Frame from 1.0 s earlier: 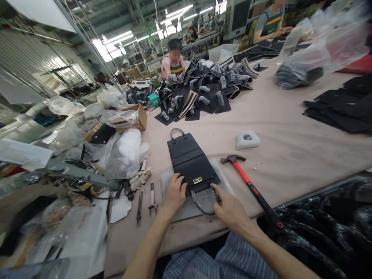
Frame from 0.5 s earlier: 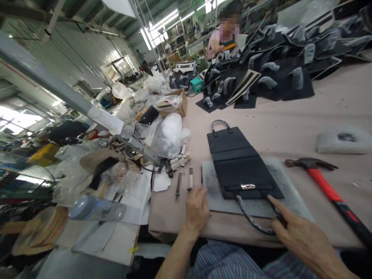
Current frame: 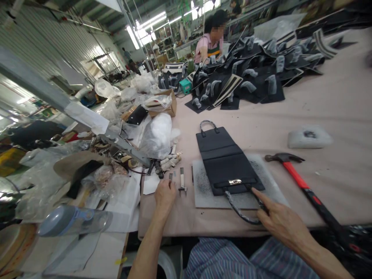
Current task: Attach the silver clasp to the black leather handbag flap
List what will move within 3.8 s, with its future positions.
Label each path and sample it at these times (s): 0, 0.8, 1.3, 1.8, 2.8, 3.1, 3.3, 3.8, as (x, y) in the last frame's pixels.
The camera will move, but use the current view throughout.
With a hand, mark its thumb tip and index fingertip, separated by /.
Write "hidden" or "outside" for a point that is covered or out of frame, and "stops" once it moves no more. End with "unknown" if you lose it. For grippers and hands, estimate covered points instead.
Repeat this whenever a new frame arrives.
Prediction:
dark metal two-prong punch: (170, 180) (174, 185) (182, 177) (172, 184) stops
silver two-prong punch with adjusting screw: (182, 181) (182, 181) (182, 181) (182, 181) (188, 173) (221, 165) (236, 165) (232, 166)
left hand: (170, 184)/(170, 185) (172, 190)/(168, 191) (182, 176)/(178, 175) (172, 187)/(170, 189) (194, 173)/(191, 175) (228, 165)/(222, 165) (242, 165)/(233, 162) (242, 167)/(233, 165)

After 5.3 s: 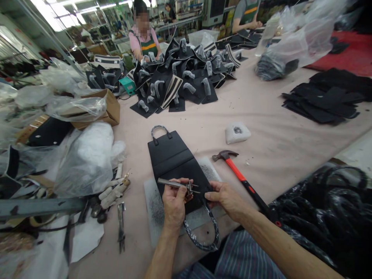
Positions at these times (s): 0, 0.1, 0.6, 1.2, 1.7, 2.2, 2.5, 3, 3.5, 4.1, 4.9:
silver two-prong punch with adjusting screw: (178, 185) (178, 184) (176, 182) (175, 183) (178, 184) (176, 184) (176, 183) (180, 181) (188, 182) (192, 182) (180, 171)
left hand: (184, 185)/(177, 183) (184, 185)/(177, 183) (182, 182)/(177, 181) (181, 183)/(176, 181) (183, 184)/(179, 181) (182, 185)/(177, 182) (183, 185)/(178, 182) (188, 182)/(182, 179) (196, 185)/(190, 180) (200, 184)/(195, 178) (188, 170)/(182, 170)

